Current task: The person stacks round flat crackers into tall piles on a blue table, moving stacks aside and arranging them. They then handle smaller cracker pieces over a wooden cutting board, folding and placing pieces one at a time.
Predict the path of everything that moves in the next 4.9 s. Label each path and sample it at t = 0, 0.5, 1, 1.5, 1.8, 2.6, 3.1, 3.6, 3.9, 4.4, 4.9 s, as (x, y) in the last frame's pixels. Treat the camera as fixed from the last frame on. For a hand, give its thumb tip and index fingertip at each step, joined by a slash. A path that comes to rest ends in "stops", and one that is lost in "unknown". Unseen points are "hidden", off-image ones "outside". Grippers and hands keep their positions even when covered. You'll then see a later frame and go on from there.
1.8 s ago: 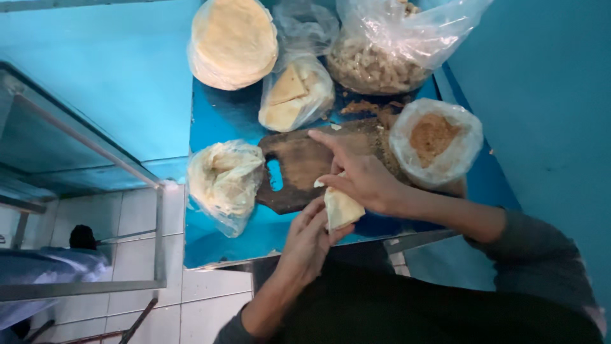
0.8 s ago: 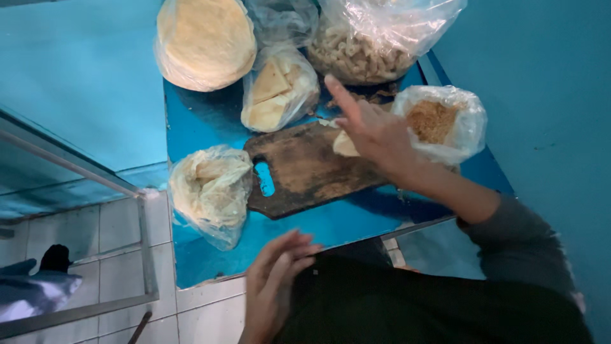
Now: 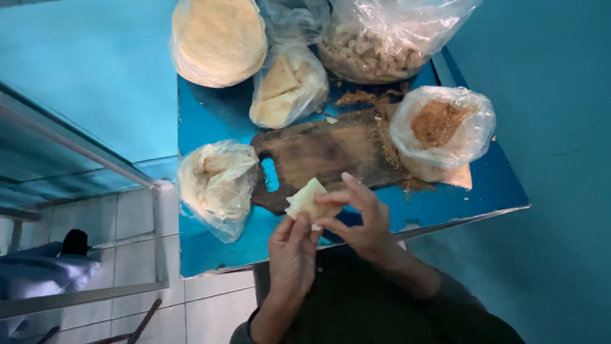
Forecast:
stack of round wrappers in plastic: (219, 41) (219, 41) (219, 41) (219, 41) (219, 41) (206, 23) (208, 23) (204, 8) (211, 11) (212, 12) (215, 5)
bunch of cut wrapper pieces: (311, 203) (307, 207) (323, 201) (322, 214) (316, 206) (293, 204) (285, 210) stops
left hand: (301, 216)/(307, 207) (294, 220)/(306, 213) (308, 219)/(310, 205) (318, 219)/(297, 195) (320, 220)/(300, 195) (307, 222)/(284, 194) (204, 101)/(153, 57) (231, 49)/(203, 57) (234, 46)/(210, 53) (234, 44)/(170, 33) (261, 42)/(205, 38)
right hand: (321, 224)/(349, 178) (334, 207)/(351, 159) (337, 189)/(352, 148) (338, 194)/(352, 154) (322, 193)/(331, 151) (185, 50)/outside (240, 80)/(195, 18) (227, 33)/outside (235, 38)/outside outside outside

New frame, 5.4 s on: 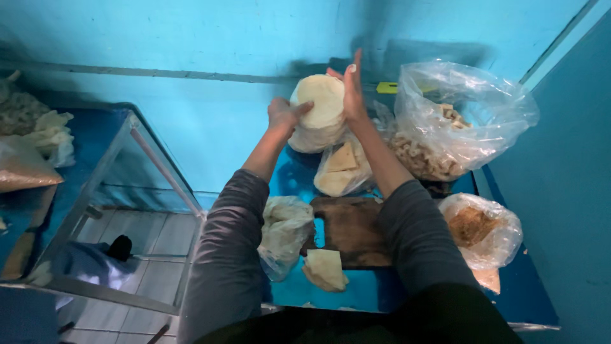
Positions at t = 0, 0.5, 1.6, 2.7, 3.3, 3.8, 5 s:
stack of round wrappers in plastic: (318, 112) (314, 111) (311, 111) (328, 115) (330, 123) stops
left hand: (318, 99)/(295, 104) (331, 98)/(322, 80) (334, 104)/(323, 90) (326, 93)/(336, 81) (306, 255)/(310, 230) (298, 286)/(294, 269) (325, 269)/(327, 263)
right hand: (354, 55)/(359, 39) (361, 51)/(354, 43) (321, 57)/(351, 41) (361, 65)/(373, 59) (359, 196)/(349, 165) (346, 257)/(349, 231) (353, 266)/(374, 228)

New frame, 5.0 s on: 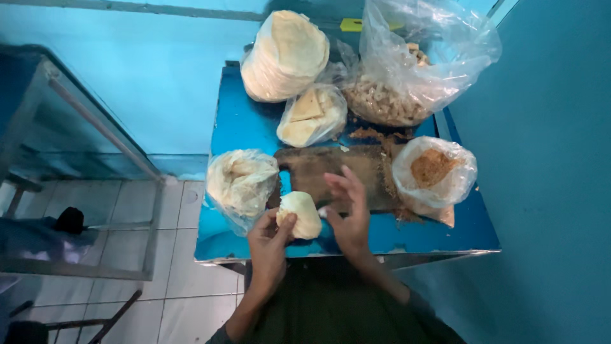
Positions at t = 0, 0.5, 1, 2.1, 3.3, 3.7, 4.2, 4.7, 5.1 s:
bunch of cut wrapper pieces: (300, 215) (304, 227) (280, 241) (262, 235) stops
thin bunch of cut wrapper pieces: hidden (327, 202) (360, 173) (318, 205) (318, 211) stops
single cut wrapper piece: hidden hidden hidden hidden (352, 198) (326, 206) (328, 209) (326, 215) (339, 208)
left hand: (292, 218)/(294, 212) (300, 224)/(298, 213) (275, 238)/(272, 214) (300, 215)/(313, 217) (317, 225)/(314, 211) (320, 216)/(319, 211) (320, 216)/(320, 214) (319, 217)/(318, 220) (306, 220)/(307, 216)
right hand: (319, 212)/(338, 173) (327, 212)/(334, 178) (354, 185)/(376, 145) (334, 212)/(343, 178) (357, 208)/(379, 185) (337, 216)/(352, 188) (335, 221)/(351, 192) (337, 224)/(352, 193) (355, 202)/(354, 184)

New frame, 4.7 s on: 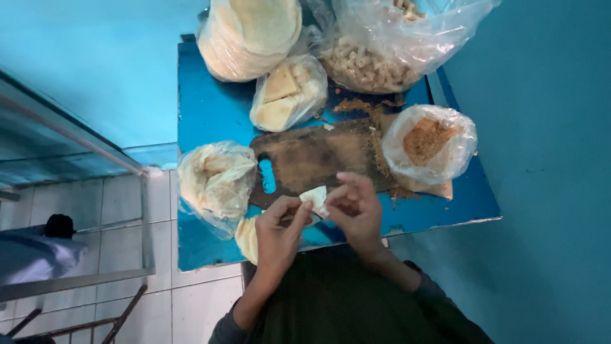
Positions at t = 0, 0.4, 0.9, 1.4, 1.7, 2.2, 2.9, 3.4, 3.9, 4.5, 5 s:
single cut wrapper piece: (315, 200) (328, 190) (298, 187) (318, 172) (297, 184) (307, 177) stops
left hand: (308, 204)/(307, 207) (294, 209)/(295, 205) (280, 231)/(281, 217) (293, 241)/(300, 224) (296, 238)/(298, 214) (297, 211)/(300, 183) (297, 214)/(300, 185) (295, 216)/(299, 187) (295, 216)/(299, 188) (297, 220)/(297, 195) (291, 227)/(297, 201)
right hand: (328, 208)/(341, 173) (346, 182)/(343, 161) (311, 196)/(311, 165) (338, 164)/(349, 128) (314, 187)/(306, 154) (318, 166)/(320, 143) (330, 179)/(320, 158) (333, 169)/(313, 149) (330, 177)/(310, 154) (324, 204)/(327, 167) (452, 163)/(477, 147)

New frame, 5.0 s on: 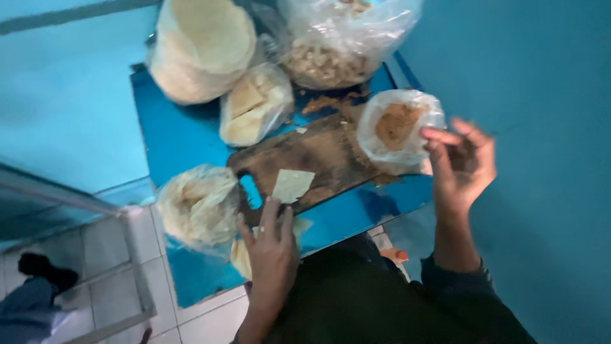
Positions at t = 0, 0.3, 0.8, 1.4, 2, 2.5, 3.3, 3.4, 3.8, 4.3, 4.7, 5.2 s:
left hand: (286, 236)/(286, 208) (289, 240)/(287, 210) (276, 214)/(267, 202) (275, 202)/(267, 196) (275, 209)/(273, 201) (274, 205)/(271, 196) (284, 204)/(281, 179) (285, 201)/(282, 180) (285, 206)/(279, 190) (283, 195)/(278, 188) (279, 189)/(274, 179) (274, 192)/(275, 180)
right hand: (427, 139)/(447, 120) (412, 141)/(423, 110) (394, 123)/(385, 99) (313, 173)/(317, 159) (312, 179)/(302, 165) (306, 176)/(301, 158) (301, 180)/(299, 154) (300, 181)/(299, 154) (299, 189)/(287, 160) (289, 187)/(276, 161) (290, 187)/(280, 169) (287, 182)/(283, 162)

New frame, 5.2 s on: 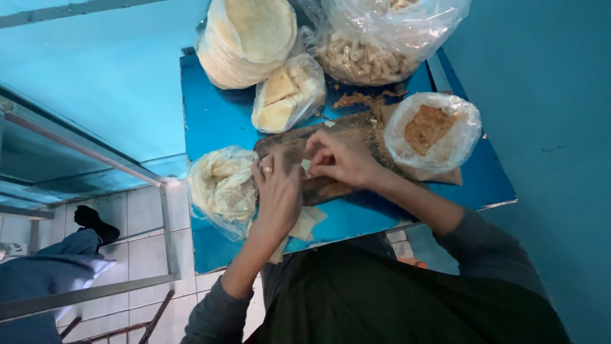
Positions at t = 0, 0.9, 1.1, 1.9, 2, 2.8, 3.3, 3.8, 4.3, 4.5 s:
single cut wrapper piece: (305, 168) (304, 166) (303, 166) (306, 161) (304, 159) (305, 163) (316, 186) hidden hidden hidden
left hand: (298, 180)/(301, 169) (299, 177)/(299, 163) (299, 175)/(297, 165) (294, 144)/(282, 131) (282, 143)/(274, 129) (284, 195)/(271, 177) (306, 200)/(295, 180) (244, 225)/(234, 218) (277, 64)/(291, 77) outside/(327, 33)
right hand: (312, 173)/(310, 152) (311, 171)/(309, 154) (313, 174)/(308, 160) (307, 152)/(305, 136) (306, 144)/(307, 130) (315, 168)/(302, 137) (325, 192)/(307, 155) (401, 15)/outside outside outside

